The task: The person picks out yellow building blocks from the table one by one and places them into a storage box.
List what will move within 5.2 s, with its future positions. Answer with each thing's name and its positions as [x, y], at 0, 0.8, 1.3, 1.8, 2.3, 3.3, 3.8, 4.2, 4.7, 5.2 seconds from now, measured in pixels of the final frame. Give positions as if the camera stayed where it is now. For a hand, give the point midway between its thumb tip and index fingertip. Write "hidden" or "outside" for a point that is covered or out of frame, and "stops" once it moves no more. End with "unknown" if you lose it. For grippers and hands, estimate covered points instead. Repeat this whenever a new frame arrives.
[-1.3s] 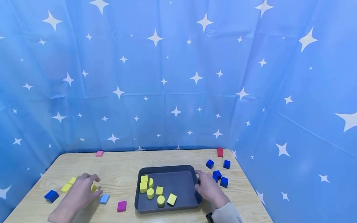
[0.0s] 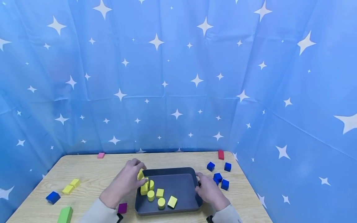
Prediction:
curved yellow block: [141, 175] [169, 179] [182, 182] [184, 183] stops
left hand: [151, 177] [178, 179] [190, 183] [196, 182] [190, 179] [148, 171] [123, 169] [103, 170] [85, 175] [82, 179]

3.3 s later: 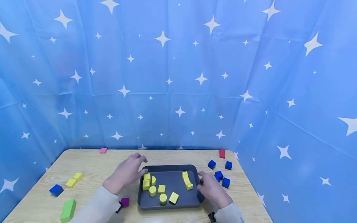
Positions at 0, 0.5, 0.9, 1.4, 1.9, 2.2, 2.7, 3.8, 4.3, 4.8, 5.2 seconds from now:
flat yellow square block: [79, 177] [79, 177] [79, 177] [79, 177] [79, 177] [79, 173] [80, 175] [115, 168] [134, 170] [143, 182] [145, 189]
left hand: [151, 168] [126, 165] [106, 165] [88, 170] [85, 174] [84, 176] [85, 178] [123, 169] [142, 173] [152, 185] [153, 193]

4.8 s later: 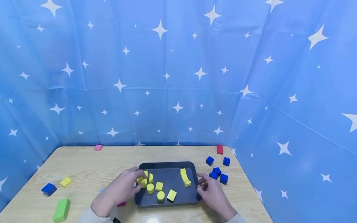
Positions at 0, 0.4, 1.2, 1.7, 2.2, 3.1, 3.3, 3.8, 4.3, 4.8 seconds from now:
flat yellow square block: [140, 180] [142, 187] [142, 198] stops
flat yellow square block: [66, 182] [66, 182] [66, 182] [66, 182] [66, 182] hidden hidden hidden [75, 180] [79, 178]
left hand: [149, 184] [150, 191] [151, 190] [148, 186] [135, 175] [98, 172] [90, 174] [82, 178] [79, 182] [84, 180]

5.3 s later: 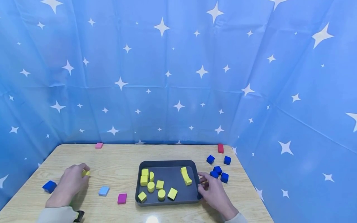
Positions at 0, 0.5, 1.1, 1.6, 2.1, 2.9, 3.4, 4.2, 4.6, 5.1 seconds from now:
flat yellow square block: [86, 173] [94, 170] [108, 171] [124, 169] [141, 169] [168, 178] [171, 181] [169, 185] stops
left hand: [92, 174] [100, 172] [116, 172] [131, 171] [148, 170] [174, 180] [178, 182] [177, 182] [175, 180] [170, 179]

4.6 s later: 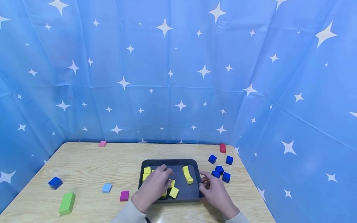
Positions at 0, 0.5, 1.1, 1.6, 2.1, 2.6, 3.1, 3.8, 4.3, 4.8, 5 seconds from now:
left hand: [176, 178] [172, 177] [155, 174] [145, 174] stops
right hand: [204, 180] [204, 180] [203, 180] [203, 180] [214, 171] [216, 174] [213, 176] [210, 179] [208, 180] [211, 174] [211, 172]

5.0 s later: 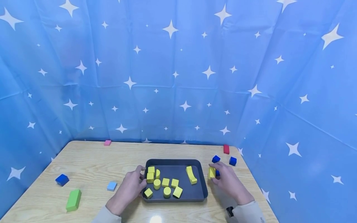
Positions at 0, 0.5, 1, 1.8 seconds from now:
oblong yellow block: [211, 173] [200, 175] [191, 183] hidden
right hand: [214, 172] [203, 174] [193, 183] unknown

